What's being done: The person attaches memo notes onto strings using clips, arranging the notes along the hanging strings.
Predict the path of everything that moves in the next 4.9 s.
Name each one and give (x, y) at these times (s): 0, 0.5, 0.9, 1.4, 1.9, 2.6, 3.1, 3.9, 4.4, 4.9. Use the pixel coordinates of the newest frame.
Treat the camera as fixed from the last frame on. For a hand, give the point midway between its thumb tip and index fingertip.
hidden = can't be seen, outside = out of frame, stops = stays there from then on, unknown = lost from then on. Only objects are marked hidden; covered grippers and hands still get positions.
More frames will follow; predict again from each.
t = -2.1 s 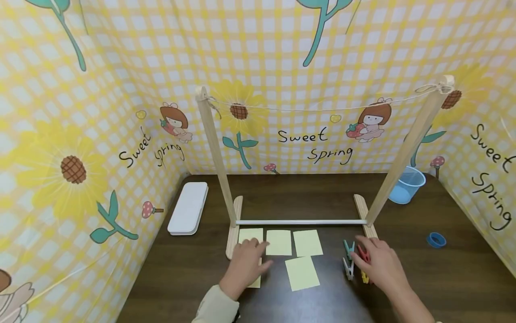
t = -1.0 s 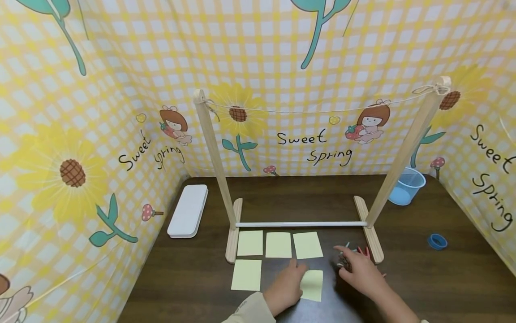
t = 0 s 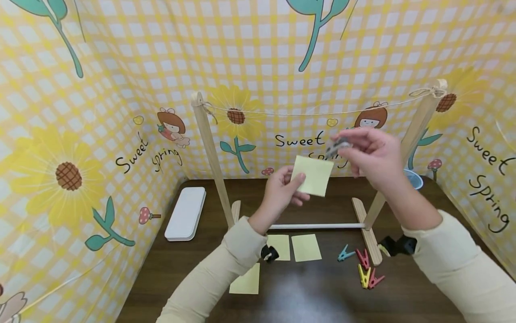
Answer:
yellow memo note: (311, 176) (314, 145) (315, 136) stops
yellow memo note: (306, 248) (306, 248) (306, 248) (306, 248) (306, 248) (308, 246) (310, 248) (295, 209) (277, 174) (275, 148)
gray clothespin: (336, 148) (328, 102) (323, 110) (322, 112) (320, 112) (320, 112) (320, 112) (320, 112) (320, 112) hidden
light blue clothespin: (345, 254) (345, 254) (345, 254) (345, 254) (345, 254) (345, 252) (344, 252) (336, 203) (320, 149) (291, 108)
left hand: (296, 173) (299, 145) (301, 136) (300, 137) (287, 170) (291, 244) (293, 239) (277, 199) (262, 170) (259, 144)
right hand: (328, 144) (318, 96) (312, 101) (312, 97) (344, 158) (336, 251) (336, 249) (331, 197) (315, 146) (282, 97)

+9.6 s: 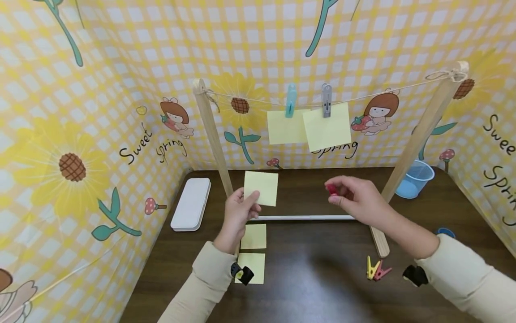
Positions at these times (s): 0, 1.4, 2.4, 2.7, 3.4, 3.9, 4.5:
yellow memo note: (261, 188) (246, 131) (245, 121) stops
yellow memo note: (255, 237) (255, 237) (255, 237) (255, 237) (259, 236) (268, 239) (271, 239)
red clothespin: (332, 189) (250, 94) stops
left hand: (249, 191) (234, 135) (234, 135) (246, 167) (245, 234) (253, 233) (253, 228)
right hand: (318, 193) (238, 82) (238, 77) (281, 114) (357, 244) (356, 259) (357, 261)

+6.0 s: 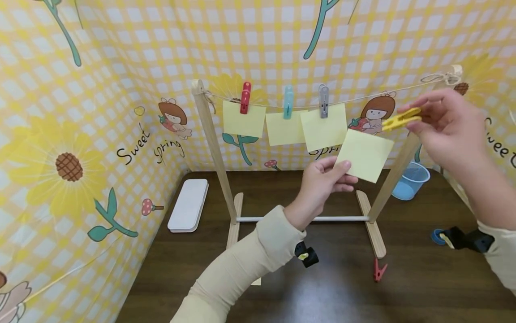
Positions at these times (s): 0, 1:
yellow memo note: (364, 156) (367, 121)
yellow clothespin: (401, 119) (377, 88)
left hand: (341, 162) (346, 131)
right hand: (398, 115) (374, 79)

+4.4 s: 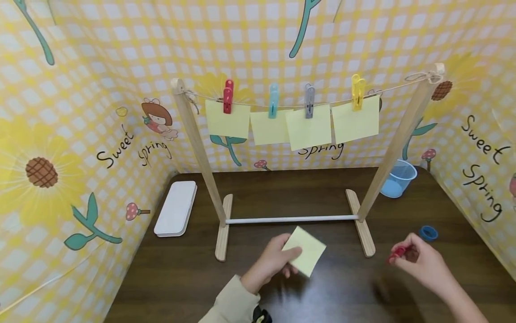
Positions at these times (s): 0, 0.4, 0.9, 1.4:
yellow memo note: (304, 250) (348, 185) (383, 144) hidden
pinkish red clothespin: (397, 255) (410, 213) (439, 132) hidden
left hand: (292, 246) (331, 189) (360, 151) unknown
right hand: (383, 252) (398, 211) (432, 127) unknown

